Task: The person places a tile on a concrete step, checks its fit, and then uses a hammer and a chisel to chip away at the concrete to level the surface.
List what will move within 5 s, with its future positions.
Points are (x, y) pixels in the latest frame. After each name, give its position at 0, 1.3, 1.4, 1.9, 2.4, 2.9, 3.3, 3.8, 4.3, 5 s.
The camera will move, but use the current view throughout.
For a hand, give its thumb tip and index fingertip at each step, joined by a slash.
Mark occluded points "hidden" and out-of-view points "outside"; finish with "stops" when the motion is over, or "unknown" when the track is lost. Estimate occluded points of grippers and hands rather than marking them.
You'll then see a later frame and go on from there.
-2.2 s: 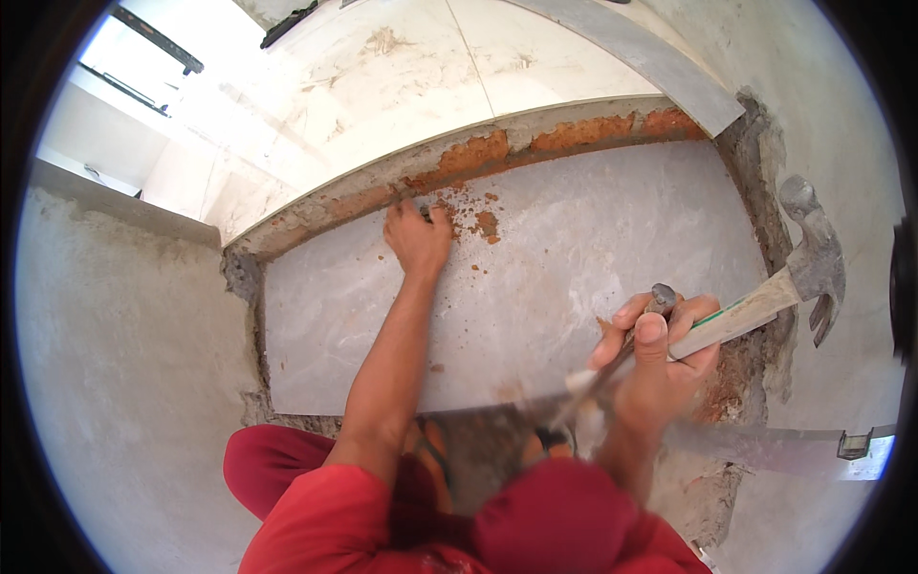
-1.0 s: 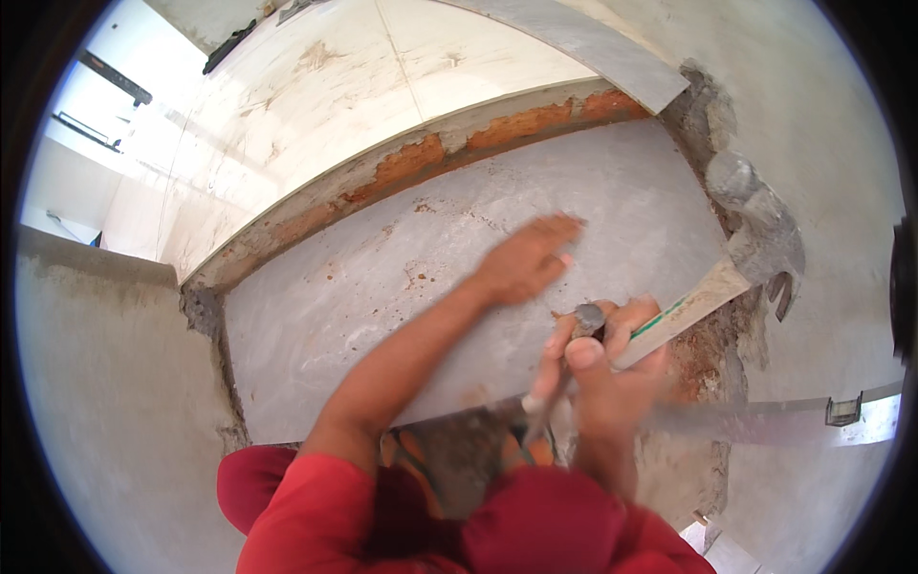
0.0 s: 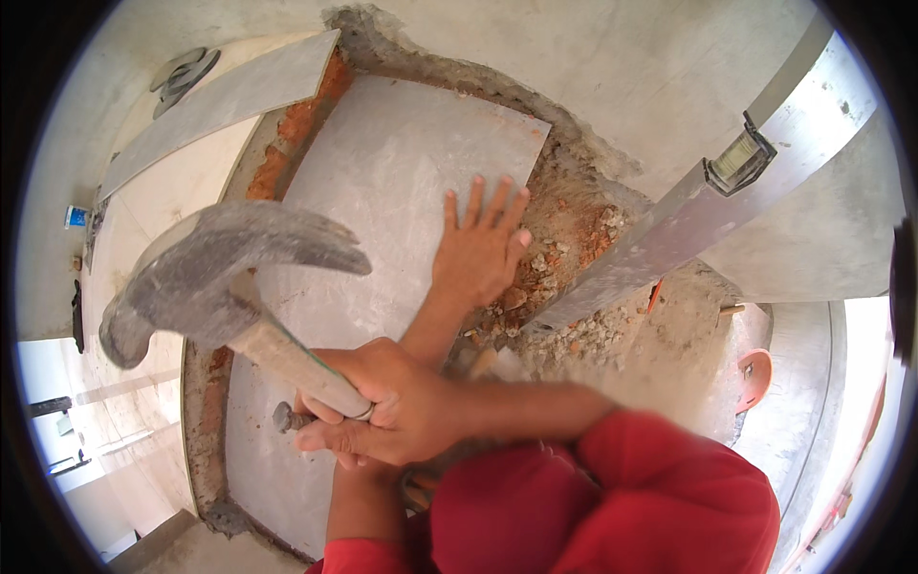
claw hammer with pale handle: (265, 342) (205, 377) (207, 364) (189, 314) (61, 430) hidden outside outside outside outside
steel chisel: (308, 422) (355, 468) (377, 454) (369, 414) hidden hidden hidden hidden hidden hidden
left hand: (511, 231)/(500, 187) (305, 403)/(283, 361) (268, 397)/(242, 365) (352, 505)/(331, 501) outside/(373, 570) outside outside (146, 554)/(148, 548) (130, 512)/(126, 493) (284, 570)/(265, 551)
right hand: (296, 452)/(295, 421) (289, 472)/(305, 444) (288, 460)/(279, 425) (258, 414)/(266, 384) (119, 509)/(126, 483) unknown

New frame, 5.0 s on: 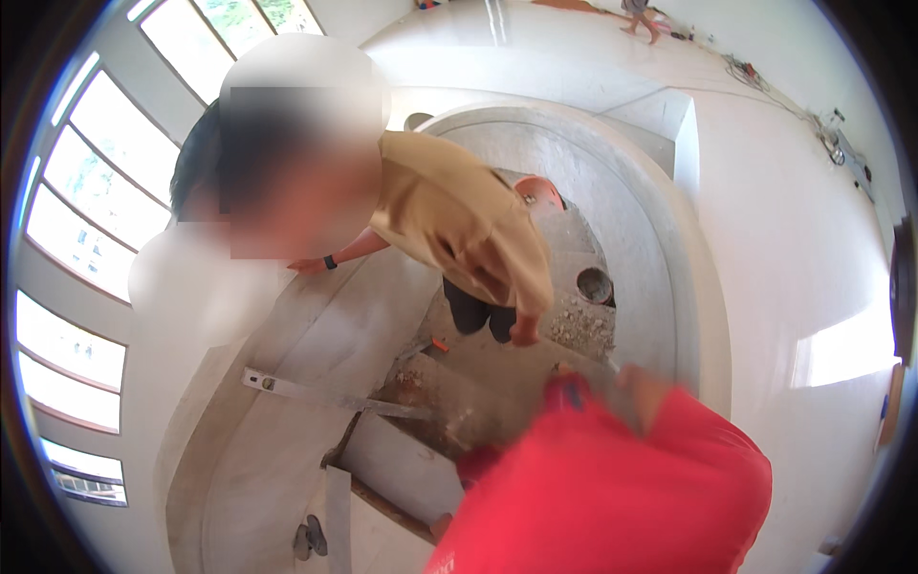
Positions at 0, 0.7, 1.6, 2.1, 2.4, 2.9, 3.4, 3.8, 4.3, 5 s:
claw hammer with pale handle: (617, 367) hidden (543, 295) (500, 300) (475, 302) (434, 305) (514, 256) (517, 260) (514, 276) (498, 299)
left hand: (453, 508)/(453, 514) (455, 368)/(455, 371) (573, 442)/(574, 449) (515, 461)/(520, 464) (587, 427)/(594, 421) (569, 449)/(579, 441) (497, 507)/(502, 521) (423, 440)/(413, 449) (559, 364)/(553, 364) (611, 334)/(601, 332)
right hand: (610, 387)/(614, 392) (612, 322)/(616, 323) (562, 304)/(565, 302) (534, 265)/(536, 261) (488, 285)/(490, 281) (455, 296)/(454, 293) (525, 255)/(525, 246) (530, 256)/(530, 252) (524, 271)/(527, 266) (506, 294)/(507, 289)

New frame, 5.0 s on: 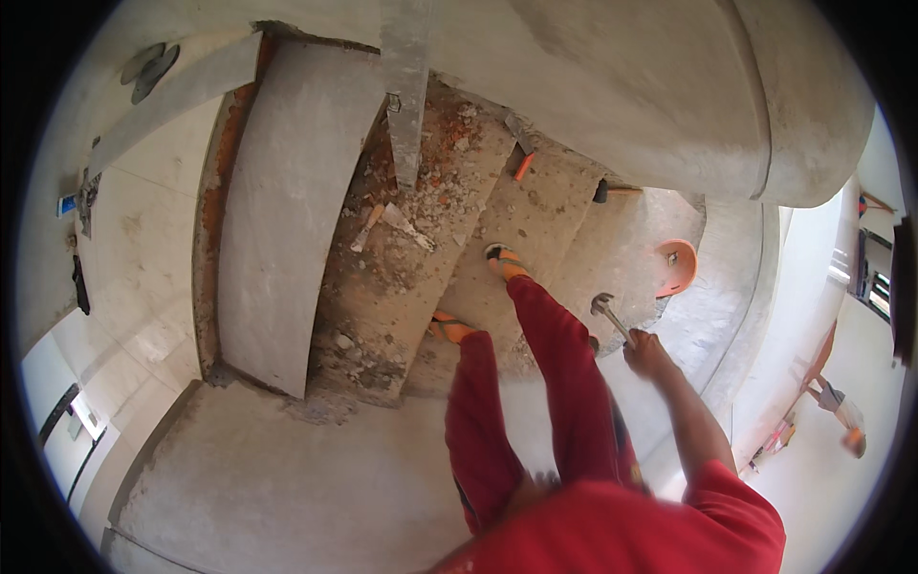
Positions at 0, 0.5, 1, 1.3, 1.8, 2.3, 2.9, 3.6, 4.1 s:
claw hammer with pale handle: (618, 324) (515, 273) (386, 278) (362, 284) (374, 291) (368, 293) (372, 273) (373, 192) (352, 152)
steel chisel: hidden hidden hidden (402, 311) (400, 295) (399, 300) (395, 292) (381, 218) (373, 157)
long aluminium spirit level: (406, 72) (406, 72) (406, 72) (406, 72) (406, 72) (371, 90) (264, 155) (276, 161) (304, 205)
left hand: (553, 494)/(555, 476) (592, 457)/(592, 439) (396, 298)/(413, 286) (355, 303)/(377, 287) (356, 271)/(361, 275) (348, 277)/(356, 277) (362, 254)/(364, 258) (385, 174)/(387, 160) (315, 142)/(315, 141)
right hand: (626, 345)/(632, 345) (537, 281)/(532, 276) (396, 290)/(399, 282) (382, 296)/(380, 286) (405, 228)/(406, 206) (376, 147)/(372, 134) (350, 127)/(347, 117) (266, 161)/(255, 140) (257, 171)/(245, 139)

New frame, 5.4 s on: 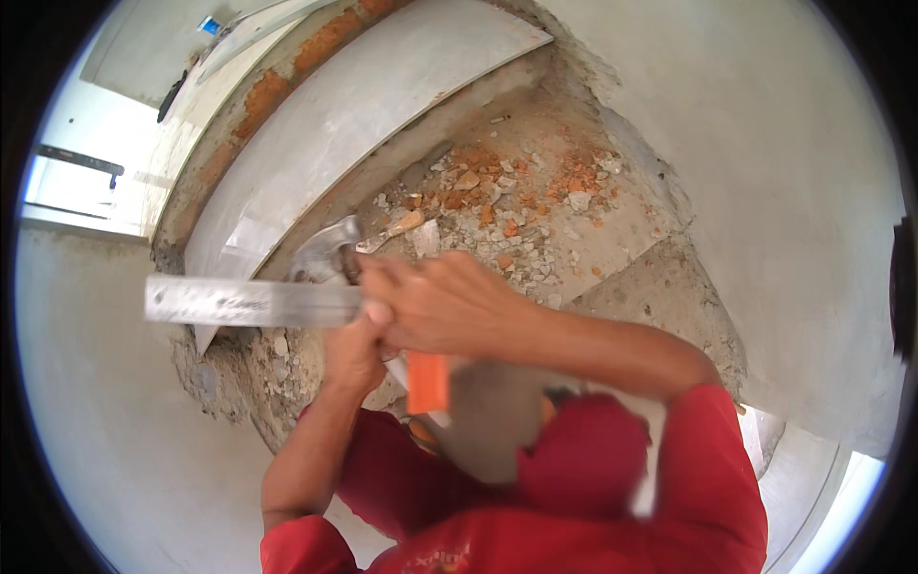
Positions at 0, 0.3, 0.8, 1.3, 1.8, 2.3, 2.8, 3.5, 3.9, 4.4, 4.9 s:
claw hammer with pale handle: (359, 309) (232, 389) (170, 454) outside hidden (364, 504) (437, 441) (471, 445) (463, 485) (461, 487) (485, 501)
steel chisel: (356, 276) (248, 364) (165, 448) outside hidden hidden hidden hidden hidden hidden hidden
steel try square with orange handle: (323, 304) (227, 377) (208, 493) outside hidden (422, 536) (457, 453) (436, 447) (436, 488) (452, 482) (469, 484)
putty knife with wooden handle: (393, 231) (393, 231) (393, 231) (393, 231) (393, 231) (394, 223) (418, 268) (409, 407) (454, 219) (408, 236) (435, 185)
putty knife with white-crusted handle: (427, 244) (427, 244) (427, 244) (427, 244) (427, 244) (427, 244) (427, 244) (406, 409) (404, 457) (408, 471) (410, 491)
left hand: (356, 290)/(370, 274) (207, 341)/(225, 337) (162, 438)/(172, 434) outside unknown
right hand: (401, 330)/(409, 283) (429, 265)/(443, 246) (407, 250)/(398, 229) (411, 224)/(416, 199) (409, 227)/(405, 203) (410, 220)/(413, 208) (443, 290)/(447, 255) (442, 418)/(437, 394) (476, 242)/(477, 241) (435, 233)/(436, 226) (461, 179)/(459, 173)

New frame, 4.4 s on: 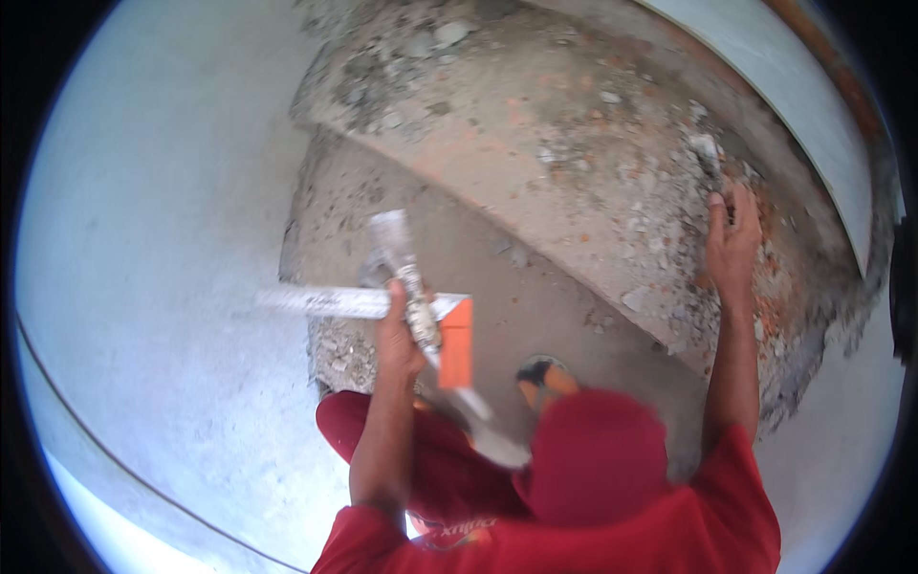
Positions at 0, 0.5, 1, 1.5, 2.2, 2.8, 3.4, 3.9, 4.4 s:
claw hammer with pale handle: (423, 344) (429, 382) (382, 361) (346, 351) (346, 353) (340, 363) (351, 389) (355, 378) (342, 391)
steel try square with orange handle: (387, 304) (406, 320) (359, 314) (318, 312) (322, 308) (317, 319) (316, 340) (326, 330) (326, 357)
putty knife with wooden handle: (716, 175) (761, 190) (712, 214) hidden hidden (692, 263) (767, 189) (609, 191) (749, 157)
putty knife with white-crusted handle: (409, 280) (387, 301) (328, 299) (274, 308) (279, 302) (272, 314) (268, 334) (282, 323) (280, 347)
left hand: (387, 286)/(414, 282) (378, 302)/(401, 294) (313, 305)/(335, 296) (266, 310)/(281, 298) (271, 305)/(287, 292) (264, 318)/(277, 304) (256, 340)/(269, 323) (267, 329)/(286, 316) (271, 354)/(286, 340)
right hand: (715, 199)/(719, 197) (760, 210)/(763, 204) (723, 240)/(721, 234) (575, 270)/(573, 251) (742, 319)/(738, 319) (689, 286)/(688, 284) (761, 209)/(764, 198) (640, 205)/(631, 190) (755, 181)/(753, 165)

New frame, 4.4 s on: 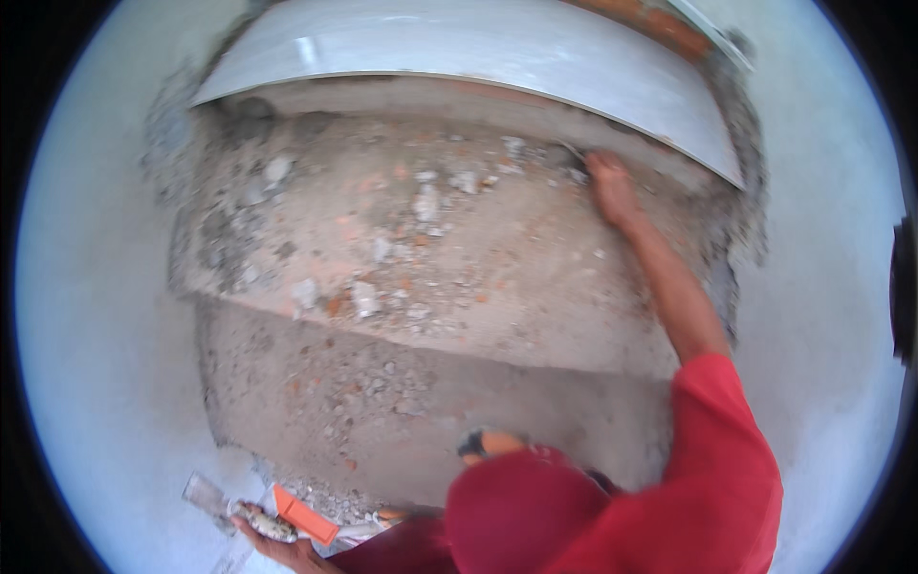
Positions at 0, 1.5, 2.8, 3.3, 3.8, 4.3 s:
claw hammer with pale handle: (308, 531) (306, 529) (266, 525) (294, 556) (289, 542) (289, 559)
steel try square with orange handle: (280, 505) (283, 504) (261, 527) (282, 551) (277, 538) (287, 553)
putty knife with wooden handle: (579, 156) (491, 146) hidden (341, 111) (258, 209) (270, 102)
putty knife with white-crusted handle: (237, 509) (239, 506) (234, 511) (254, 544) (253, 526) (263, 545)
left hand: (232, 518)/(239, 502) (233, 514)/(241, 498) (232, 522)/(237, 506) (253, 551)/(260, 541) (252, 534)/(262, 523) (263, 553)/(275, 545)
right hand: (597, 173)/(589, 159) (506, 162)/(502, 155) (312, 319)/(301, 315) (350, 114)/(350, 111) (276, 190)/(263, 193) (287, 108)/(287, 100)

